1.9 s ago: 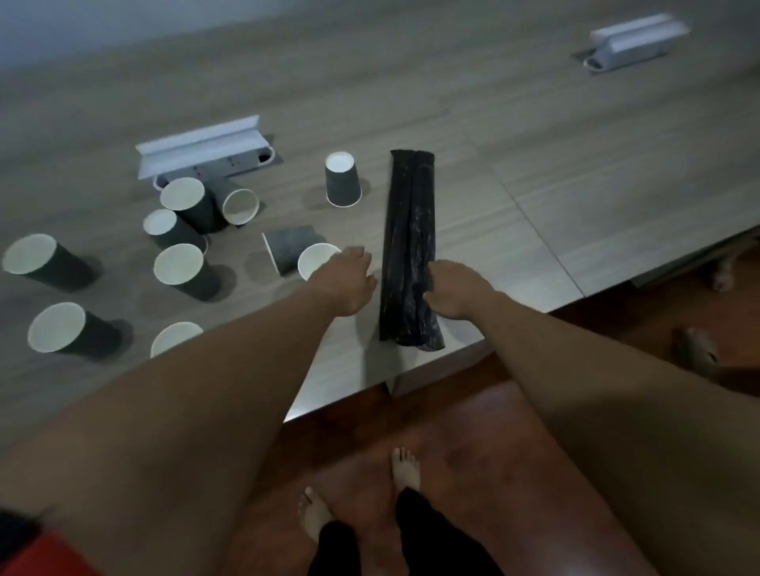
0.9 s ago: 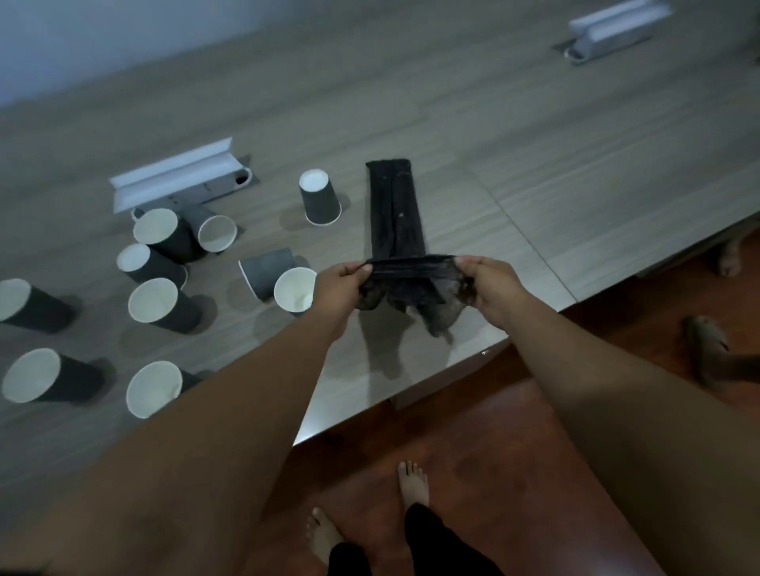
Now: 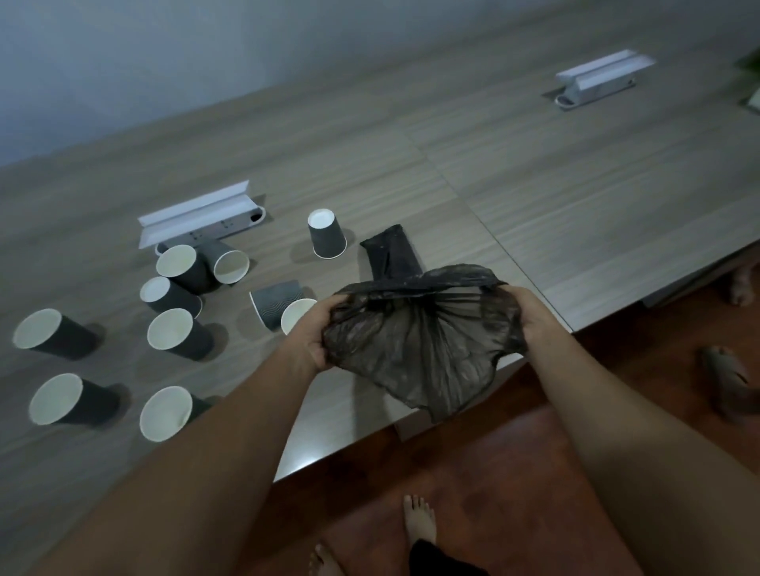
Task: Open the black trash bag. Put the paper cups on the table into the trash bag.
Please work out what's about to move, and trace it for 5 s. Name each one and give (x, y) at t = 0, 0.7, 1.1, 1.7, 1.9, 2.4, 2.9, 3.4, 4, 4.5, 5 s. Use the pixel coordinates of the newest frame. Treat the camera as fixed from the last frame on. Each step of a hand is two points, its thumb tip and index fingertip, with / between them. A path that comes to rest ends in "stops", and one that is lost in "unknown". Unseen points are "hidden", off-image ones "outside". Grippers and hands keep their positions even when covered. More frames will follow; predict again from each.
black trash bag: (422, 330) (429, 346) (400, 340) (390, 369) (373, 391) (322, 403) (221, 508) outside (19, 529) (46, 518) (56, 521)
gray paper cup: (173, 413) (173, 413) (173, 413) (173, 413) (173, 413) (173, 413) (173, 413) (173, 413) (173, 413) (179, 397) (65, 493)
left hand: (358, 302)/(373, 309) (348, 365)/(356, 365) (307, 317)/(323, 313) (329, 322)/(348, 335) (325, 342)/(350, 356) (213, 383)/(257, 379) (60, 543)/(97, 511) outside outside outside outside
right hand: (482, 289)/(472, 297) (534, 253)/(511, 274) (481, 343)/(478, 337) (432, 356)/(406, 358) (375, 385)/(364, 372) (378, 354)/(386, 365) (307, 502)/(287, 473) outside (140, 433)/(149, 380) (162, 420)/(191, 379) (89, 470)/(94, 467)

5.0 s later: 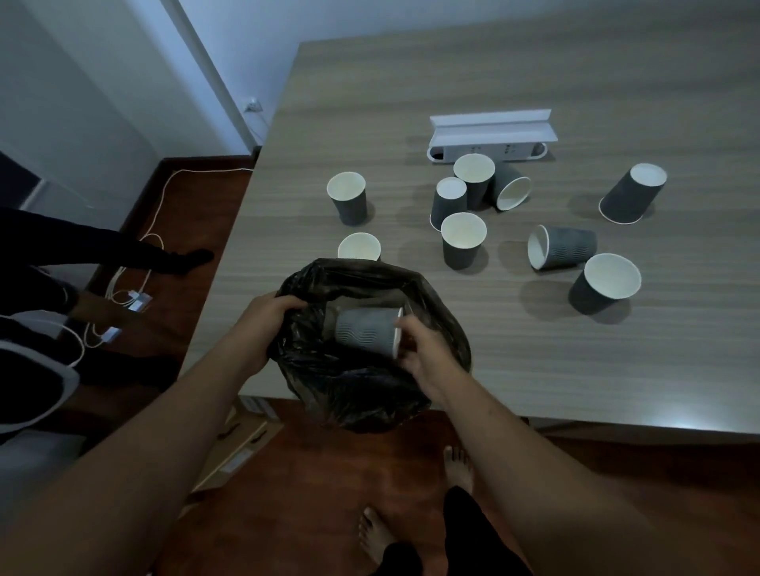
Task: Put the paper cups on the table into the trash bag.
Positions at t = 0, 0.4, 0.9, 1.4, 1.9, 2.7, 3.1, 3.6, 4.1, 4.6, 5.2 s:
black trash bag: (366, 350) (388, 346) (382, 329) (362, 328) (374, 327) (391, 306) (395, 300) (387, 290) (375, 282) (368, 292) (374, 287)
gray paper cup: (369, 331) (416, 322) (430, 315) (396, 312) (409, 313) (422, 299) (425, 295) (422, 286) (420, 278) (409, 277) (413, 280)
gray paper cup: (359, 248) (359, 248) (359, 248) (359, 248) (373, 232) (382, 308) (387, 305) hidden hidden hidden hidden
gray paper cup: (463, 239) (463, 239) (463, 239) (463, 239) (463, 239) (463, 239) (465, 214) (379, 279) (374, 267) (367, 261) (371, 249)
gray paper cup: (348, 196) (348, 196) (348, 196) (348, 196) (348, 196) (348, 196) (348, 196) (348, 196) (348, 196) (353, 199) (352, 270)
left hand: (308, 304)/(315, 302) (308, 315)/(313, 318) (305, 291)/(315, 301) (306, 285)/(314, 298) (303, 281)/(312, 297) (323, 239)/(341, 248) (328, 229)/(345, 239) (318, 202)/(340, 211) (300, 211)/(319, 224) (302, 227)/(313, 236) (312, 206)/(328, 223)
right hand: (394, 322)/(389, 321) (423, 318)/(432, 323) (449, 236)/(444, 240) (334, 252)/(368, 230) (374, 227)/(389, 217) (441, 230)/(478, 198) (447, 214)/(480, 203) (370, 297)/(394, 259) (413, 198)/(413, 169) (359, 213)/(361, 202) (358, 254)/(375, 260)

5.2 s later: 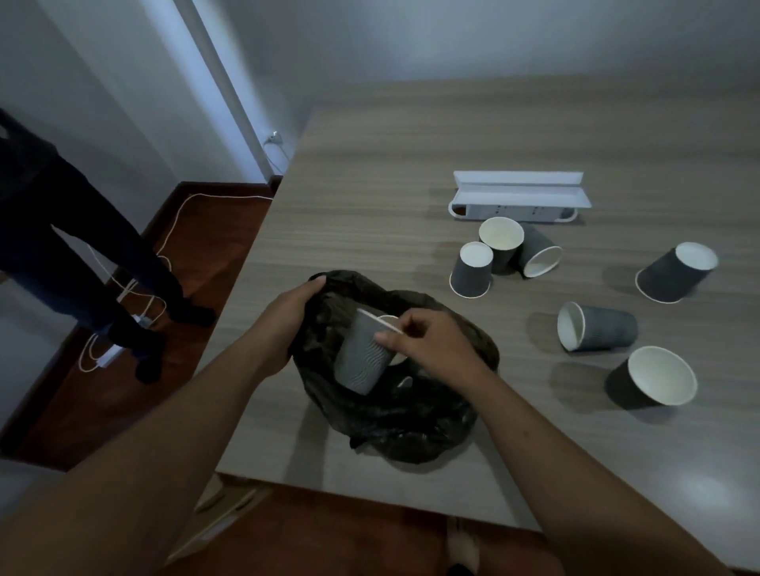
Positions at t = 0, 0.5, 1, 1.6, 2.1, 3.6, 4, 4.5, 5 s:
black trash bag: (389, 374) (392, 386) (452, 384) (475, 383) (458, 379) (459, 360) (455, 349) (449, 348) (459, 347)
gray paper cup: (435, 367) (440, 375) (482, 380) (507, 369) hidden hidden hidden hidden hidden
gray paper cup: hidden (402, 396) (440, 395) hidden hidden hidden hidden hidden hidden
gray paper cup: (389, 328) (389, 356) (441, 359) (477, 342) (451, 334) (450, 299) (455, 294) stops
gray paper cup: (366, 352) (366, 392) (418, 389) hidden hidden hidden hidden hidden hidden
gray paper cup: (653, 379) (653, 379) (653, 379) (682, 350) (440, 364) hidden hidden hidden hidden
gray paper cup: (596, 327) (596, 327) (596, 327) (596, 327) (596, 327) (501, 345) (499, 344) (495, 338) (502, 325)
gray paper cup: (473, 268) (473, 268) (473, 268) (473, 268) (473, 268) (473, 268) (473, 268) (473, 256) (458, 329)
left hand: (327, 278)/(343, 295) (346, 290)/(361, 308) (393, 289)/(418, 301) (443, 278)/(447, 295) (420, 266)/(434, 285) (398, 253)/(410, 262) (391, 255)/(402, 261) (388, 256)/(402, 268) (399, 241)/(423, 256)
right hand: (375, 338)/(393, 343) (473, 382)/(500, 385) (610, 355)/(607, 366) (667, 345)/(681, 350) (452, 394)/(460, 353) (414, 347)/(421, 313) (484, 269)/(484, 235) (476, 259)/(499, 234) (472, 340)/(480, 326)

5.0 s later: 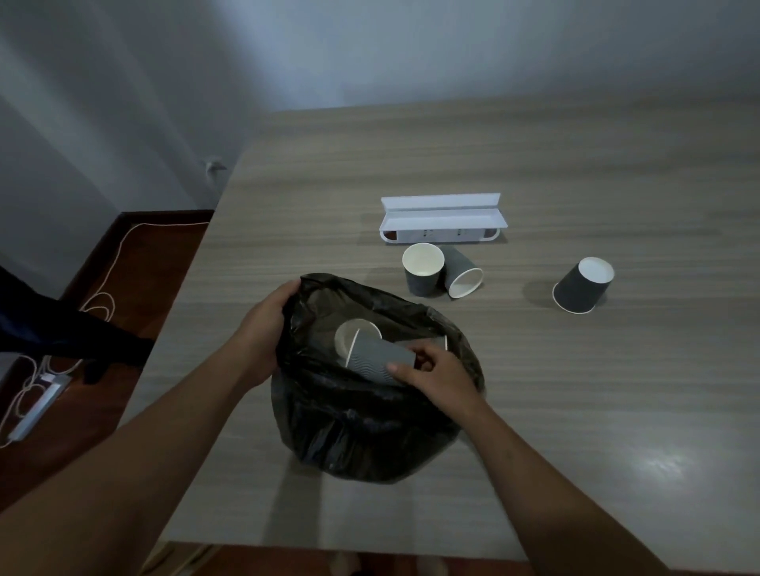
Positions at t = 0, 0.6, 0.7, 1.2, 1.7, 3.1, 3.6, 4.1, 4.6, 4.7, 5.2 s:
black trash bag: (370, 382) (363, 382) (362, 382) (390, 373) (413, 364) (391, 354) (388, 349) (373, 362) (379, 358) stops
gray paper cup: (355, 334) (354, 350) (353, 351) hidden hidden hidden hidden hidden hidden hidden hidden
gray paper cup: (427, 348) (414, 354) (411, 354) (428, 345) (461, 338) (442, 325) (439, 323) (438, 328) (435, 330) stops
gray paper cup: (380, 359) (384, 364) (382, 366) (378, 349) (409, 351) (405, 350) (405, 348) hidden hidden hidden hidden
gray paper cup: (584, 285) (584, 285) (584, 285) (584, 285) (581, 287) (392, 305) (390, 302) (381, 301) (385, 305) (385, 304) hidden
gray paper cup: (461, 274) (461, 274) (461, 274) (461, 274) (461, 274) (461, 274) (480, 262) (370, 346) (374, 338) (374, 337) hidden
gray paper cup: (423, 267) (423, 267) (423, 267) (423, 267) (423, 267) (423, 267) (423, 267) (423, 267) (423, 267) (420, 258) (384, 294)
left hand: (303, 282)/(330, 295) (312, 281)/(338, 295) (306, 281)/(335, 295) (325, 292)/(339, 285) (372, 278)/(384, 277) (343, 255)/(358, 254) (346, 258)/(359, 260) (345, 262)/(354, 267) (333, 259)/(347, 263) (331, 258)/(344, 260) (332, 240)/(347, 250)
right hand: (387, 372)/(398, 355) (436, 339)/(448, 324) (443, 351)/(466, 345) (509, 315)/(505, 326) (567, 276)/(607, 250) (446, 275)/(472, 252) (467, 271)/(497, 262) (373, 361)/(373, 320) (401, 271)/(433, 236) (405, 270)/(436, 240) (384, 309)/(407, 275)

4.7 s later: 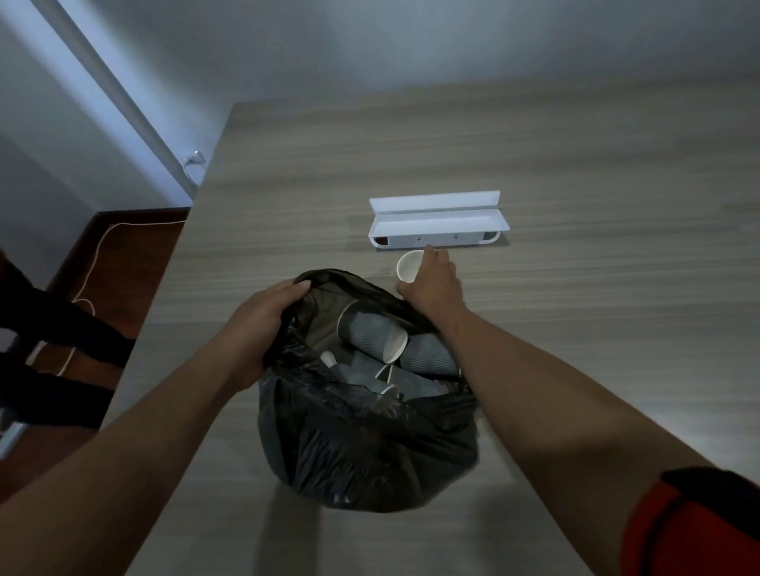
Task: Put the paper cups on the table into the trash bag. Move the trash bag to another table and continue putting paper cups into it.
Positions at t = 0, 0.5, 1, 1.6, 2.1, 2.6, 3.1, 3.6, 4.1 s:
black trash bag: (366, 398) (363, 394) (361, 395) (400, 382) (490, 367) (329, 467) outside hidden hidden
gray paper cup: (430, 354) (428, 357) (427, 360) (455, 342) (582, 331) (413, 438) outside hidden hidden
gray paper cup: (412, 268) (372, 322) (354, 347) (384, 347) hidden hidden hidden hidden hidden
left hand: (308, 284)/(324, 284) (308, 264)/(327, 273) (305, 266)/(325, 275) (311, 263)/(338, 271) (360, 256)/(383, 260) (137, 399)/(179, 388) outside unknown
right hand: (396, 284)/(429, 248) (372, 343)/(398, 298) (462, 336)/(474, 315) (510, 313)/(503, 313) (606, 275)/(610, 279) (443, 345)/(470, 391) outside unknown

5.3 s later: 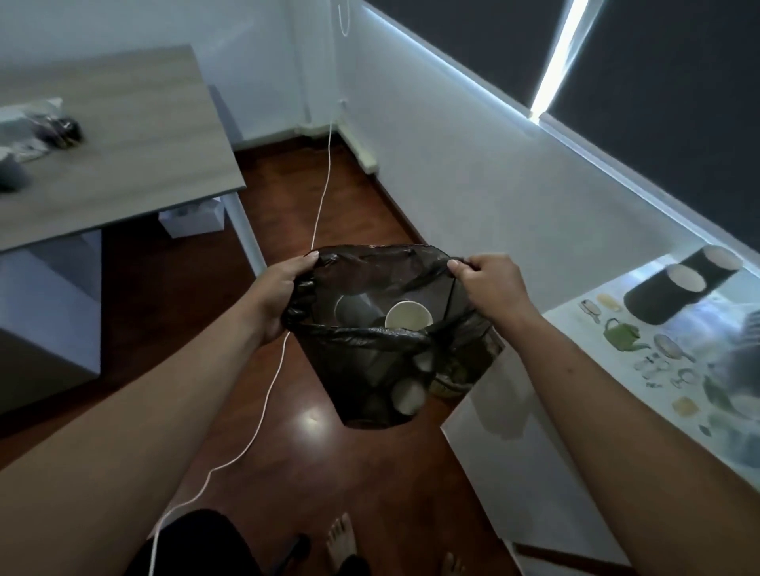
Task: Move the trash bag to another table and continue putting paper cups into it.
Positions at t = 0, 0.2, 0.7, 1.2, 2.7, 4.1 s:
black trash bag: (378, 333) (336, 301) (271, 225) (167, 153) outside outside
gray paper cup: (408, 318) (362, 288) (292, 211) (188, 136) hidden hidden
gray paper cup: (7, 170) (7, 170) (7, 170) (7, 170) hidden outside
left hand: (318, 258)/(336, 270) (278, 228)/(294, 240) (208, 167)/(223, 180) (67, 96)/(92, 111) outside outside
right hand: (449, 261)/(465, 289) (407, 231)/(418, 252) (322, 161)/(336, 175) (207, 69)/(229, 92) outside outside

